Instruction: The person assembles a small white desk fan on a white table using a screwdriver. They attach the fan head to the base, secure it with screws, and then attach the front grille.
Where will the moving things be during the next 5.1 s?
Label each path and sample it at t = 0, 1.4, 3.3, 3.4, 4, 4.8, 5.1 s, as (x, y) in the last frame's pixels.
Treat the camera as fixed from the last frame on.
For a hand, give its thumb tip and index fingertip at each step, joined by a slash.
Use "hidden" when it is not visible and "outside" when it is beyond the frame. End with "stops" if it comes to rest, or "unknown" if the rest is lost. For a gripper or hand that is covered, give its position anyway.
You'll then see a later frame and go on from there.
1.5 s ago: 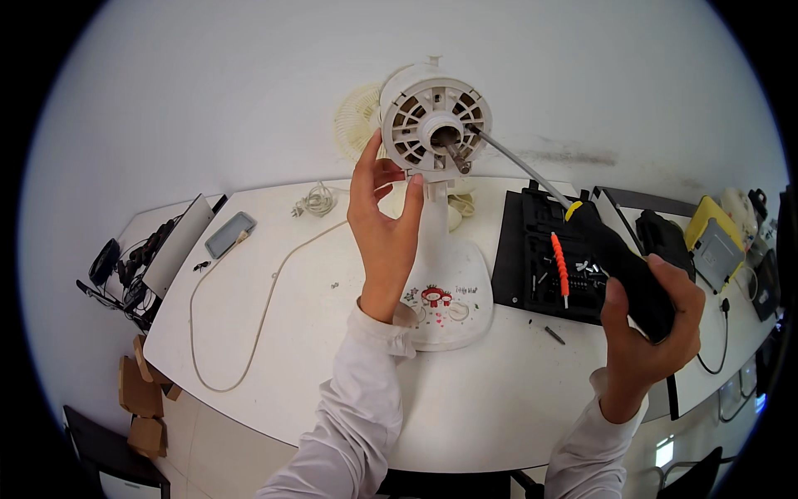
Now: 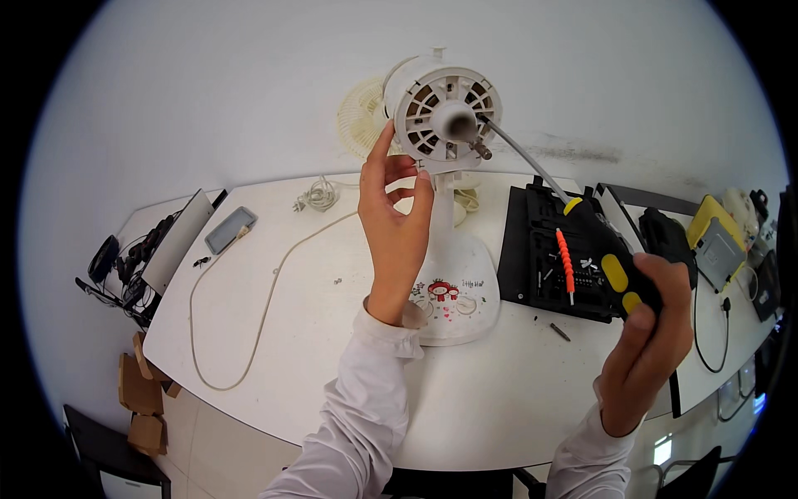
black and yellow screwdriver: (586, 222) (583, 207) (580, 207) (578, 208) (583, 200) (585, 213) (593, 208)
left hand: (423, 175)/(393, 127) (427, 180)/(394, 129) (427, 179)/(405, 153) stops
right hand: (622, 302)/(643, 265) (621, 279)/(627, 247) (622, 276)/(643, 245) (616, 279)/(639, 250) (614, 273)/(636, 251) (619, 275)/(648, 247) (621, 277)/(666, 249)

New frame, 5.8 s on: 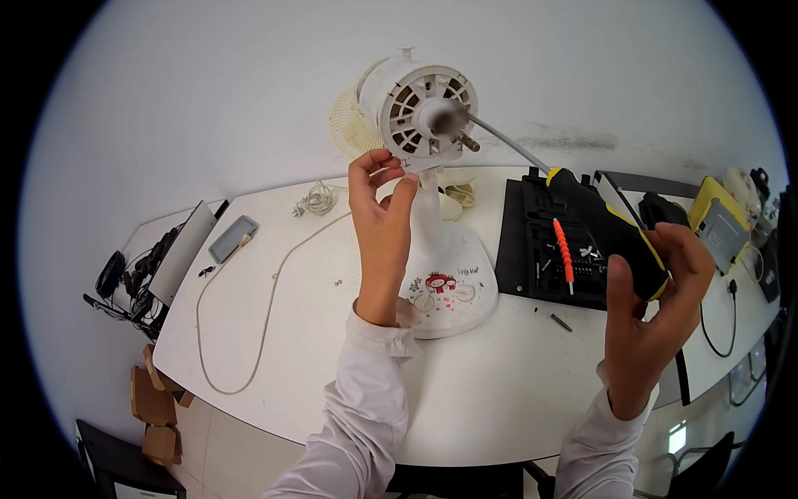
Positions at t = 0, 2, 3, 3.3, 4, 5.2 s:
black and yellow screwdriver: (570, 191) (601, 315) (633, 280) (639, 276) (606, 258) (550, 239)
small silver screw: hidden hidden (365, 185) (368, 188) (363, 184) (393, 142)
small silver screw: hidden hidden (369, 196) (372, 200) (371, 195) (385, 184)
left hand: (410, 172)/(390, 151) (344, 276)/(340, 272) (344, 188)/(361, 179) (339, 193)/(371, 180) (350, 189)/(376, 176) (369, 187)/(379, 179)
right hand: (603, 261)/(662, 226) (664, 359)/(722, 305) (715, 383)/(737, 287) (727, 352)/(742, 276) (680, 348)/(729, 275) (607, 341)/(660, 319)

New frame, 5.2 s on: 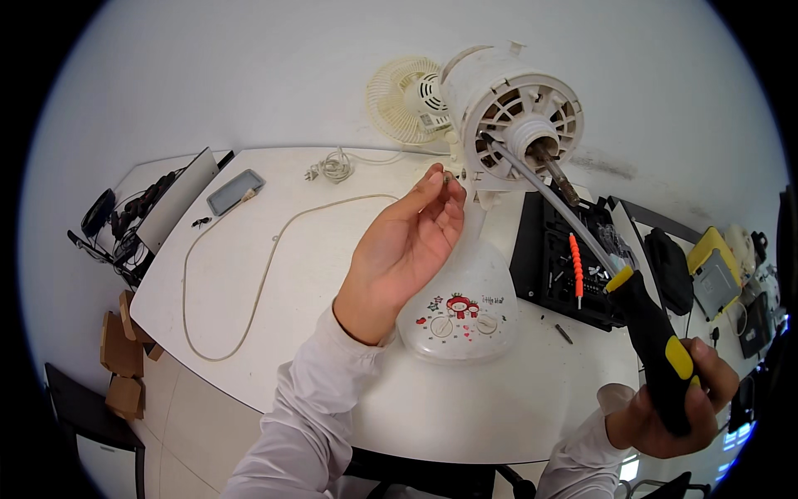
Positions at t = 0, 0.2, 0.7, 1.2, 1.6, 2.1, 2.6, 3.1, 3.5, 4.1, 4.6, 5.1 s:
black and yellow screwdriver: (625, 287) (629, 285) (614, 292) (604, 303) (597, 308) (601, 298) (629, 287) (622, 292) (606, 295) stops
left hand: (429, 176)/(439, 168) (430, 187)/(431, 172) (439, 174)/(450, 169) (486, 189)/(470, 179) (491, 190)/(472, 186) (491, 191)/(472, 184) (494, 191)/(473, 188) (495, 191)/(473, 185) (494, 191)/(473, 187) (493, 191)/(471, 183) (490, 192)/(469, 185) (490, 192)/(467, 189)
right hand: (647, 389)/(701, 382) (650, 389)/(703, 384) (636, 398)/(675, 411) (611, 418)/(650, 428) (591, 431)/(624, 450) (609, 447)/(676, 415) (664, 424)/(700, 362) (646, 461)/(715, 393) (609, 470)/(706, 417) (628, 469)/(663, 419) (628, 437)/(689, 412) (628, 446)/(708, 409)

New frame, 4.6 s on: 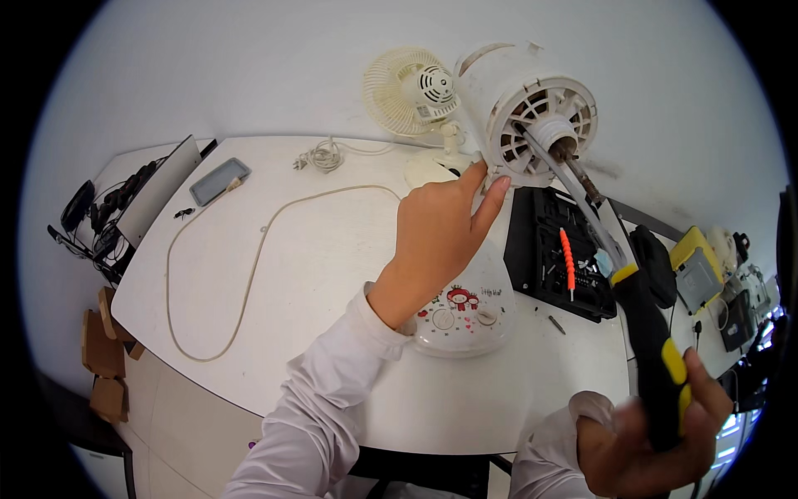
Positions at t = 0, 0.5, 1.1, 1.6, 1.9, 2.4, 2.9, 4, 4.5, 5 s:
black and yellow screwdriver: (627, 281) (633, 279) (635, 282) (612, 287) (619, 278) (627, 276) (626, 278) (587, 363) (638, 340) (649, 360)
small silver screw: hidden hidden hidden hidden hidden hidden hidden (354, 140) (388, 119) (409, 146)
left hand: (504, 186)/(480, 178) (504, 186)/(479, 182) (507, 187)/(483, 178) (506, 184)/(479, 182) (498, 189)/(475, 181) (358, 128)/(376, 126) (360, 183)/(368, 172) (345, 130)/(363, 127) (381, 119)/(389, 108) (385, 143)/(406, 129)
right hand: (650, 411)/(705, 381) (657, 416)/(721, 377) (634, 419)/(723, 385) (621, 440)/(688, 393) (603, 428)/(706, 374) (625, 422)/(711, 393) (620, 425)/(709, 396) outside/(717, 433) (666, 490)/(737, 412) unknown

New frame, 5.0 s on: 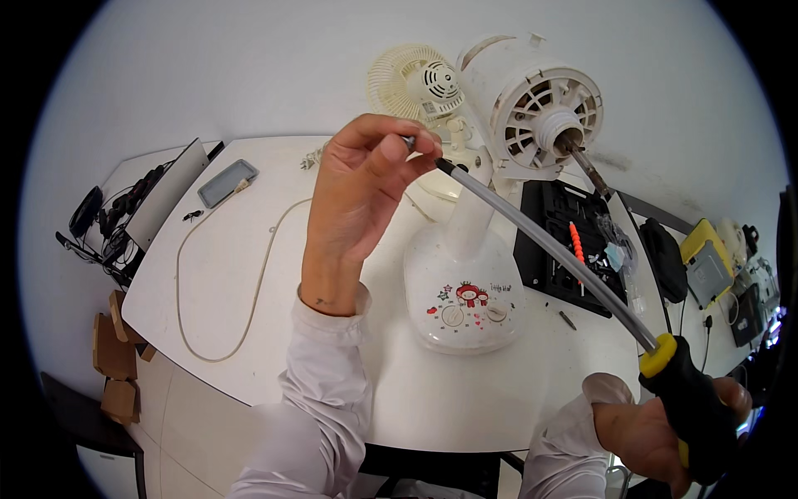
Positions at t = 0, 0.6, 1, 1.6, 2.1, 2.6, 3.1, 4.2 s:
black and yellow screwdriver: (658, 356) (657, 361) (658, 354) (654, 335) (707, 321) (707, 239) (701, 234) (678, 248)
small silver screw: (409, 142) (431, 156) (424, 157) (424, 159) (539, 120) (568, 98) (566, 92) (563, 91)
left hand: (385, 139)/(406, 125) (399, 159)/(424, 144) (393, 163)/(414, 146) (400, 165)/(416, 147) (466, 147)/(463, 114) (526, 225)/(547, 158) (571, 302)/(606, 183) (559, 271)/(611, 193)

